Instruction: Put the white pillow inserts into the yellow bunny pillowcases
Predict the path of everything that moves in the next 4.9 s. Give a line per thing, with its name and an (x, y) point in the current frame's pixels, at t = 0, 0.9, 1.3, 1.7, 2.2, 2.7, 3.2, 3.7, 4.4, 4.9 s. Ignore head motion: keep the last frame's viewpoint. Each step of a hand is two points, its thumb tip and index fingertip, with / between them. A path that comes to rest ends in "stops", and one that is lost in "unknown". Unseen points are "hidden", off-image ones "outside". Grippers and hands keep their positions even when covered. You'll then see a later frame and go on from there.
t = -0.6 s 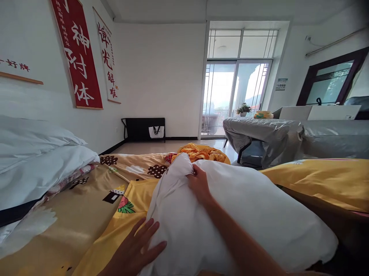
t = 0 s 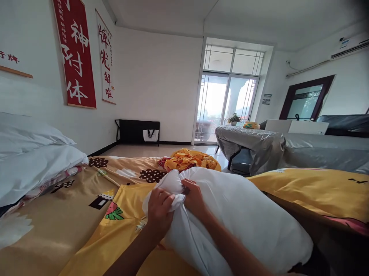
white pillow insert with navy band: (231, 217) (230, 217) (233, 214) (232, 215) (237, 204) (239, 210) (236, 206) (234, 206) (229, 204) (225, 196)
yellow bunny pillowcase: (127, 234) (127, 234) (127, 234) (127, 234) (127, 234) (127, 234) (127, 234) (165, 255) (161, 256) (161, 255)
left hand: (172, 195)/(175, 198) (171, 184)/(170, 185) (180, 205)/(158, 172) (181, 184)/(177, 187) (181, 170)/(178, 170) (184, 182)/(180, 180) (163, 200)/(164, 202) (157, 240)/(156, 249) (152, 213)/(157, 208) (149, 198)/(152, 200)
right hand: (181, 193)/(181, 193) (179, 216)/(175, 187) (184, 198)/(183, 199) (182, 200)/(181, 192) (177, 199)/(194, 168) (181, 210)/(181, 181) (187, 187)/(189, 188) (170, 205)/(170, 204) (166, 205)/(167, 204) (161, 210)/(160, 208)

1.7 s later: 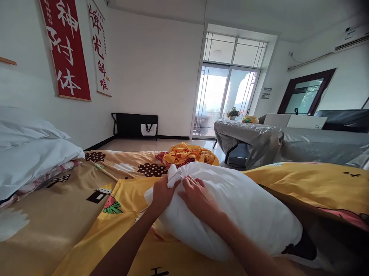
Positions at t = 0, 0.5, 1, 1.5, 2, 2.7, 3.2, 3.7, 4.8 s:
white pillow insert with navy band: (231, 209) (237, 199) (238, 203) (234, 200) (231, 199) (227, 197) (222, 189) (221, 188) (220, 201)
yellow bunny pillowcase: (159, 245) (159, 245) (159, 245) (159, 245) (162, 246) (159, 246) (158, 245) (156, 241) (162, 254)
left hand: (179, 179)/(175, 182) (179, 165)/(176, 164) (182, 177)/(178, 175) (161, 194)/(162, 196) (156, 232)/(154, 241) (150, 207)/(155, 201) (147, 192)/(150, 193) (146, 197)/(150, 196) (145, 235)/(144, 241)
right hand: (181, 195)/(180, 186) (175, 194)/(193, 162) (180, 204)/(179, 176) (186, 181)/(187, 182) (168, 198)/(168, 198) (164, 199)/(165, 198) (160, 204)/(158, 201) (156, 203)/(156, 197) (150, 215)/(150, 210)

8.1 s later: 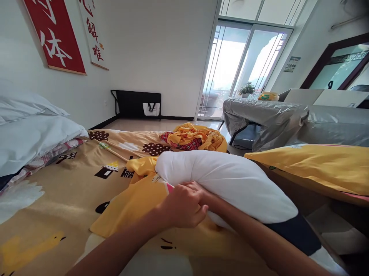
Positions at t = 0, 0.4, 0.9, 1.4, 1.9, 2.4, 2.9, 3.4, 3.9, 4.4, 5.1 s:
white pillow insert with navy band: (236, 190) (236, 192) (235, 198) (233, 188) (233, 188) (226, 176) (213, 172) (211, 176) stops
yellow bunny pillowcase: (161, 219) (165, 218) (159, 217) (165, 210) (158, 203) (164, 186) (158, 191) (153, 192) (147, 184) (153, 192) (151, 192)
left hand: (205, 208)/(198, 206) (133, 202)/(132, 195) (142, 208)/(143, 205) (127, 192)/(126, 188) (125, 183)/(126, 174) (120, 146)/(124, 146) (141, 168)/(142, 164) (137, 171)/(138, 165) (130, 165)/(131, 167) (131, 169)/(134, 163) (130, 168)/(137, 162)
right hand: (185, 199)/(184, 201) (196, 212)/(181, 210) (183, 217)/(181, 218) (181, 188)/(187, 188) (154, 174)/(151, 176) (141, 153)/(144, 153) (146, 164)/(145, 158) (136, 176)/(141, 174) (138, 191)/(140, 193) (135, 164)/(132, 164) (135, 166)/(136, 166)

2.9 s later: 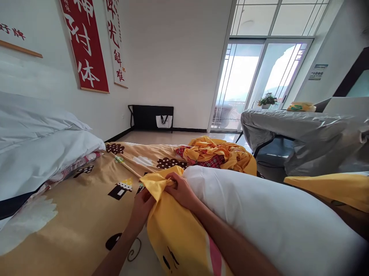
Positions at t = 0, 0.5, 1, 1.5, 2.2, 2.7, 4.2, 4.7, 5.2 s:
white pillow insert with navy band: (268, 219) (271, 229) stops
yellow bunny pillowcase: (182, 230) (177, 235) (169, 221) (178, 235) (176, 236) (177, 238) (173, 239) (170, 213) (175, 220)
left hand: (161, 196)/(161, 189) (157, 200)/(157, 191) (150, 193)/(150, 194) (150, 198)/(153, 188) (149, 197)/(157, 188) (156, 204)/(160, 191) unknown
right hand: (165, 188)/(165, 180) (156, 208)/(161, 204) (158, 230)/(161, 233) (154, 190)/(150, 191) (154, 193)/(155, 193) (161, 192)/(162, 198) (153, 198)/(152, 199) (158, 238)/(158, 235) (167, 268)/(171, 273)

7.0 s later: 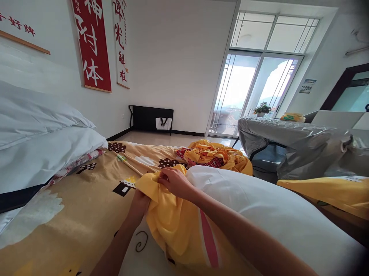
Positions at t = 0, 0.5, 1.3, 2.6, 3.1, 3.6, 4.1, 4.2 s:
yellow bunny pillowcase: (184, 222) (180, 222) (182, 227) (178, 231) (177, 212) (177, 213) (178, 221) (177, 220)
left hand: (156, 193)/(155, 189) (146, 191)/(146, 186) (145, 185)/(146, 180) unknown
right hand: (159, 181)/(162, 181) (158, 182)/(153, 184) (149, 183)/(152, 186) (151, 196)/(148, 196) (163, 241)/(165, 241) (175, 261)/(179, 269) (144, 179)/(137, 175) (143, 183)/(137, 182)

